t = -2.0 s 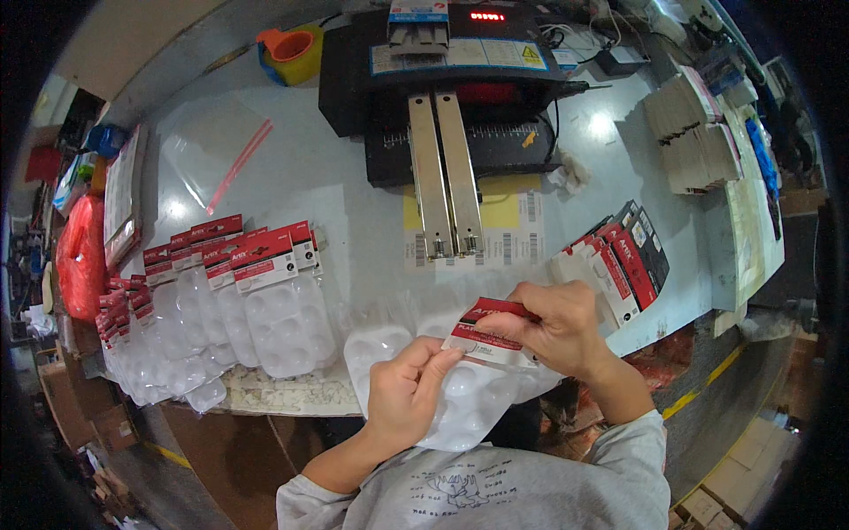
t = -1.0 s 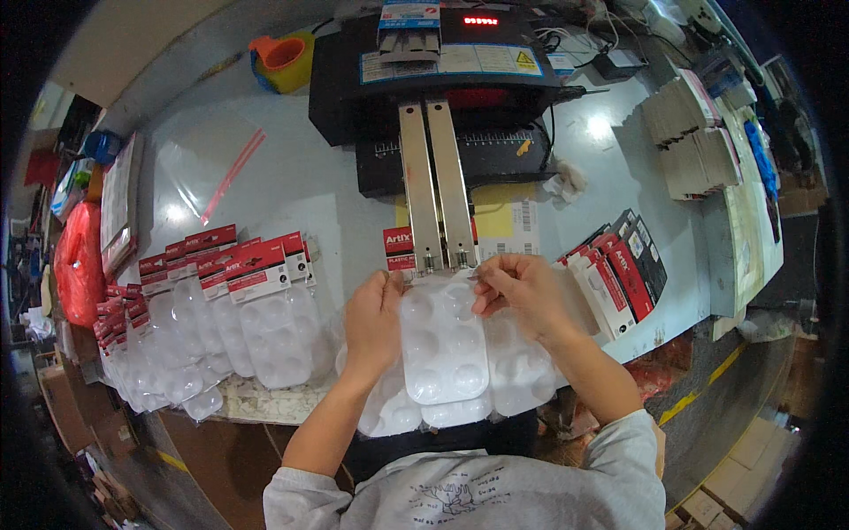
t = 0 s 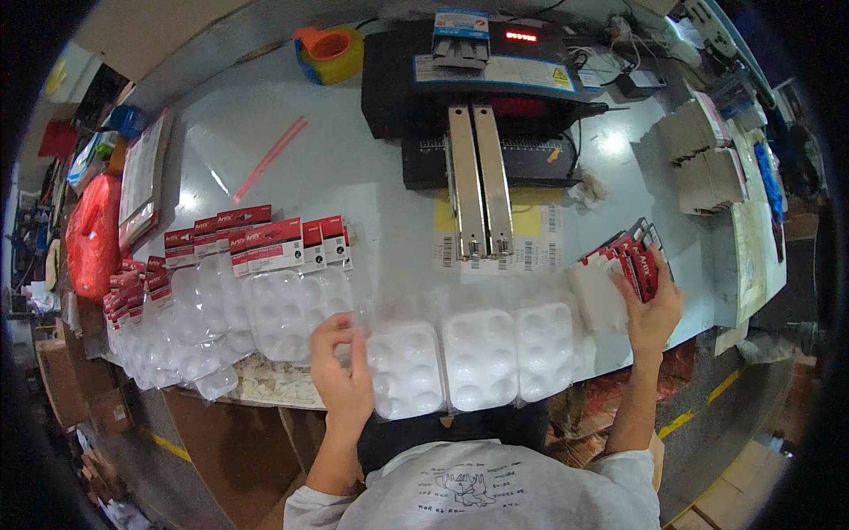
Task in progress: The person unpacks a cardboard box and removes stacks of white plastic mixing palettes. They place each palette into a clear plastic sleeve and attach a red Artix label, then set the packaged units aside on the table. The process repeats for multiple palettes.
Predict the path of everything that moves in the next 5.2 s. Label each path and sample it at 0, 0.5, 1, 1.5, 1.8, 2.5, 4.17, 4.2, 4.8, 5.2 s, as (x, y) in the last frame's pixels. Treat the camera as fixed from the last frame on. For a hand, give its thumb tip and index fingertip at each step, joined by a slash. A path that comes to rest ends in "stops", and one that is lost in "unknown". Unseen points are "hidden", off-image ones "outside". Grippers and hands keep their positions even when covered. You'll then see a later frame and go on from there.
white palette in clear sleeve: (403, 368) (480, 391) (471, 376) (469, 336) (474, 331) (275, 316) (275, 316) (275, 316) hidden hidden
red Artix header card: (638, 272) (511, 332) (473, 308) (457, 250) (458, 244) (248, 253) (248, 253) (248, 253) (248, 253) hidden
white palette in clear sleeve: hidden (421, 374) (421, 374) (421, 374) (421, 374) (421, 374) (467, 382) (469, 374) (445, 339) (264, 312)
red Artix header card: hidden hidden hidden hidden hidden (638, 262) (472, 294) (471, 286) (437, 249) (228, 257)
left hand: (359, 331)/(351, 336) (467, 353)/(467, 350) (430, 329)/(436, 332) (427, 271)/(423, 290) (430, 263)/(429, 279) (345, 329)/(324, 324) (427, 316)/(429, 329) (427, 307)/(428, 322) (379, 282)/(379, 279) (372, 332)/(357, 328)
right hand: (620, 279)/(652, 251) (496, 336)/(509, 315) (526, 336)/(523, 341) (511, 277)/(502, 289) (512, 265)/(504, 276) (609, 280)/(657, 237) (516, 322)/(510, 337) (515, 310)/(509, 326) (569, 259)/(563, 262) (619, 278)/(660, 240)

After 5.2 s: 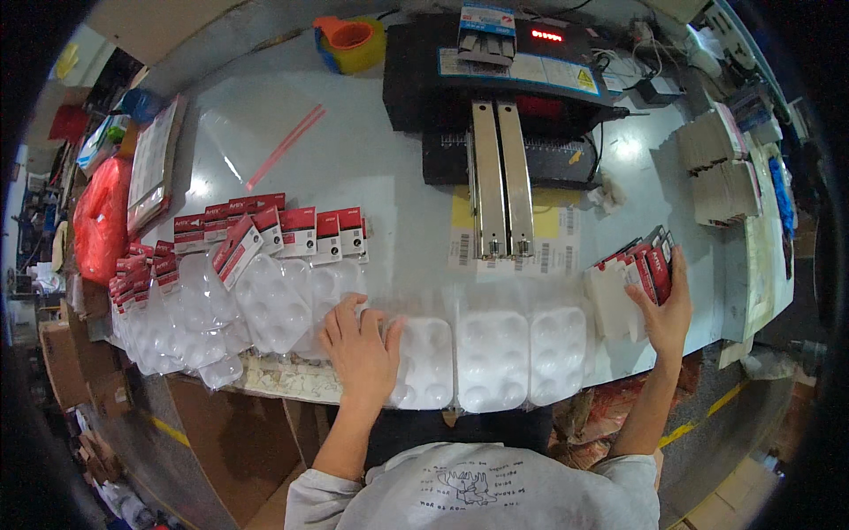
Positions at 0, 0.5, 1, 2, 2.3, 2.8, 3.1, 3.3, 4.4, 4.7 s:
white palette in clear sleeve: (422, 362) (475, 411) (493, 393) (483, 344) (483, 332) (272, 343) stops
red Artix header card: (654, 274) (594, 332) (519, 337) (472, 257) (470, 245) (262, 273) stops
white palette in clear sleeve: hidden hidden hidden hidden hidden (425, 363) (425, 360) (485, 377) (480, 382) (487, 326)
red Artix header card: hidden hidden hidden hidden hidden (661, 271) (666, 275) (672, 285) (491, 304) (480, 240)
left hand: (383, 327)/(368, 322) (448, 352)/(457, 341) (490, 345)/(489, 349) (442, 277)/(443, 296) (441, 268)/(442, 285) (410, 326)/(395, 317) (451, 316)/(440, 315) (457, 333)/(462, 334) (446, 322)/(449, 332) (444, 260)/(445, 280)
right hand: (633, 285)/(675, 249) (557, 335)/(602, 298) (514, 335)/(540, 320) (529, 273)/(526, 295) (531, 263)/(524, 277) (636, 286)/(671, 256) (636, 289)/(669, 261) (635, 297)/(658, 273) (536, 332)/(530, 346) (530, 265)/(521, 275)

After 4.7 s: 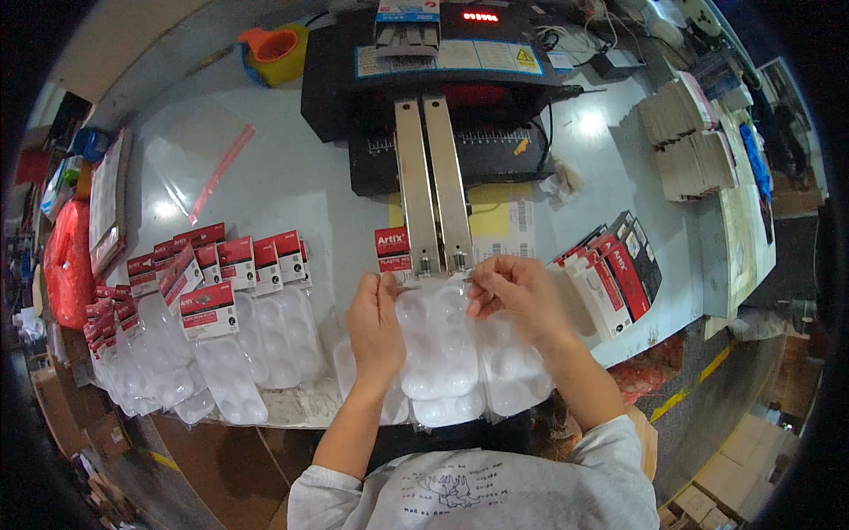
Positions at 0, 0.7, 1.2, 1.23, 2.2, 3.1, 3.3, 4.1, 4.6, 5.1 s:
white palette in clear sleeve: (438, 342) (219, 367) (219, 367) (219, 367) (219, 367) (152, 286) (144, 319) hidden hidden hidden
red Artix header card: (419, 252) (164, 360) (164, 360) (164, 360) (164, 360) (143, 235) (120, 266) hidden hidden hidden
white palette in clear sleeve: hidden (376, 379) (376, 379) (376, 379) (376, 379) (376, 379) (376, 379) (349, 377) (448, 417) (454, 408)
red Artix header card: hidden (622, 268) (607, 283) (600, 286) (631, 296) (636, 299) (639, 301) (642, 309) (477, 350) (475, 349)
left hand: (386, 275)/(391, 295) (288, 343)/(265, 334) (338, 346)/(326, 341) (340, 346)/(328, 341) (287, 387)/(263, 372) (182, 288)/(133, 259) (177, 306)/(131, 293) (291, 351)/(290, 345) (433, 373)/(439, 368) (432, 364)/(432, 361)
right hand: (480, 270)/(471, 281) (599, 283)/(642, 242) (584, 292)/(615, 255) (578, 294)/(608, 256) (607, 306)/(637, 276) (614, 307)/(639, 282) (614, 309)/(638, 286) (618, 316)/(644, 293) (464, 351)/(475, 324) (471, 351)/(482, 328)

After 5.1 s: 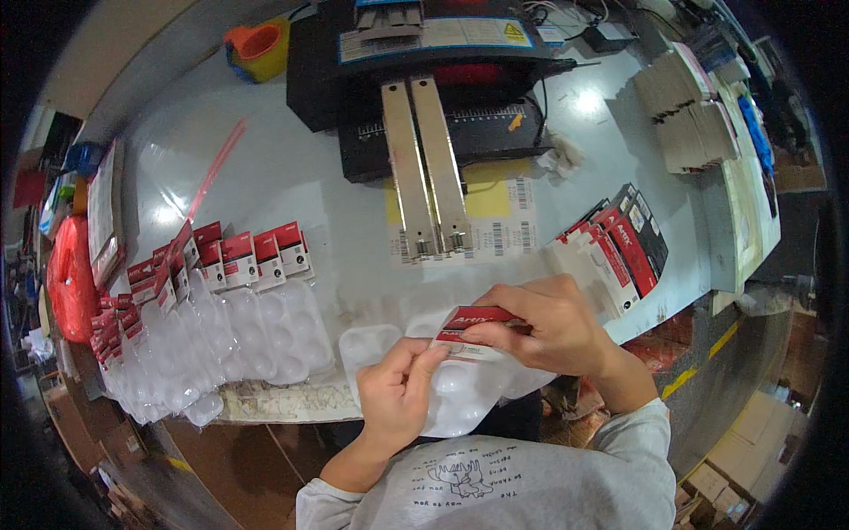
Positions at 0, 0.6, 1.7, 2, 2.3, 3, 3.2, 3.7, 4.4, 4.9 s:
white palette in clear sleeve: (460, 395) (444, 375) hidden hidden hidden hidden hidden hidden hidden hidden
red Artix header card: (479, 333) (432, 287) hidden hidden hidden hidden hidden hidden hidden hidden
white palette in clear sleeve: (367, 355) (367, 355) (367, 355) (371, 375) (367, 442) (445, 394) (433, 383) (443, 347) (181, 375) hidden
red Artix header card: hidden hidden (628, 242) (639, 244) (636, 270) (469, 321) (434, 303) (421, 252) (132, 319) hidden
left hand: (436, 350)/(437, 347) (388, 314)/(396, 324) (264, 327)/(237, 325) (341, 336)/(329, 336) (342, 381)/(352, 373) (416, 350)/(421, 351) (384, 334)/(396, 336) (385, 285)/(394, 299) (128, 346)/(129, 339) (411, 323)/(393, 320)
right hand: (475, 335)/(485, 310) (490, 306)/(488, 324) (606, 272)/(648, 207) (618, 256)/(643, 217) (602, 293)/(616, 249) (488, 336)/(499, 307) (492, 334)/(490, 333) (482, 270)/(480, 286) (607, 262)/(650, 211) (601, 267)/(633, 227)

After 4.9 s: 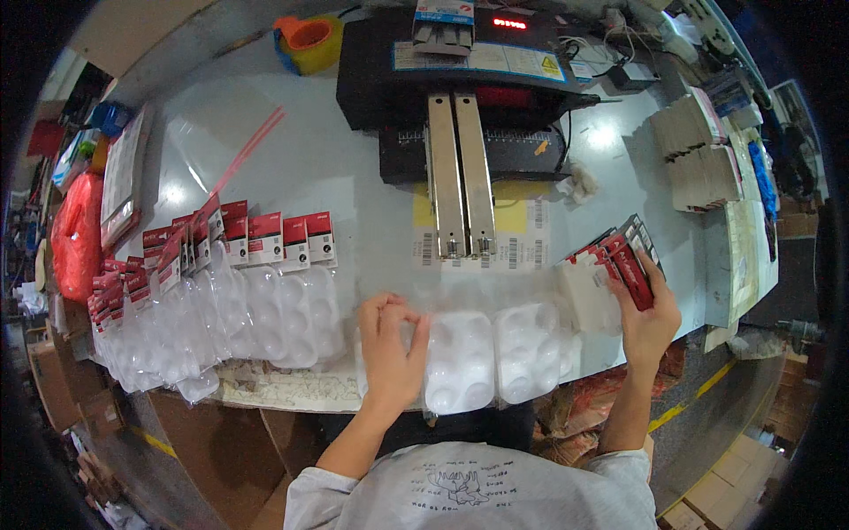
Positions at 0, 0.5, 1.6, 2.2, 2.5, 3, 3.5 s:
white palette in clear sleeve: (391, 360) (455, 367) (463, 310) (173, 353) hidden hidden hidden
red Artix header card: (629, 273) (491, 313) (438, 241) (127, 295) hidden hidden hidden
white palette in clear sleeve: hidden (381, 354) (381, 354) (381, 354) (381, 354) (388, 360) (464, 383)
red Artix header card: hidden hidden hidden (628, 270) (634, 269) (653, 268) (495, 320)
left hand: (424, 322)/(408, 318) (442, 342)/(446, 341) (402, 266)/(407, 287) (126, 325)/(134, 320) (340, 333)/(318, 320) (416, 318)/(408, 316) (446, 348)/(446, 344)
right hand: (605, 288)/(637, 254) (474, 330)/(482, 304) (493, 263)/(490, 277) (604, 292)/(654, 237) (606, 290)/(645, 243) (631, 274)/(651, 252) (480, 330)/(496, 298)

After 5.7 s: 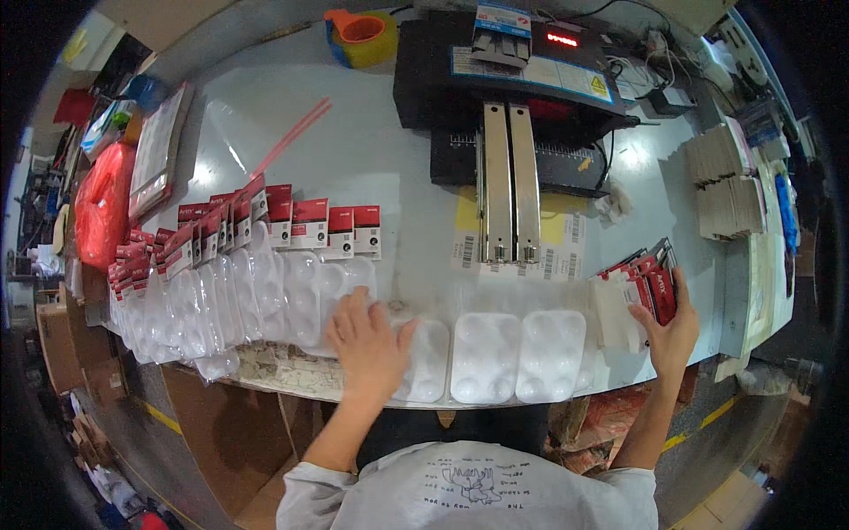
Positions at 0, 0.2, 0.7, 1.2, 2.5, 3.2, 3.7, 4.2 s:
white palette in clear sleeve: (419, 359) (421, 361) (487, 430) (501, 374) (506, 341) (217, 332) hidden hidden
red Artix header card: (658, 291) (660, 296) (554, 339) (539, 324) (483, 263) (154, 261) hidden hidden
white palette in clear sleeve: (486, 356) (486, 356) (486, 356) (486, 356) (486, 356) (486, 356) (489, 352) (506, 377)
red Artix header card: hidden hidden hidden hidden hidden (655, 283) (652, 288) (672, 302)
left hand: (392, 321)/(369, 303) (395, 324)/(381, 316) (444, 360)/(449, 341) (484, 340)/(487, 328) (443, 284)/(447, 303) (169, 292)/(177, 283) (460, 323)/(445, 315) (460, 337)/(462, 335)
right hand: (632, 309)/(675, 269) (635, 308)/(673, 274) (549, 357)/(569, 296) (533, 331)/(542, 316) (533, 287)/(527, 302) (641, 291)/(674, 256) (629, 307)/(676, 260) (638, 315)/(658, 288)

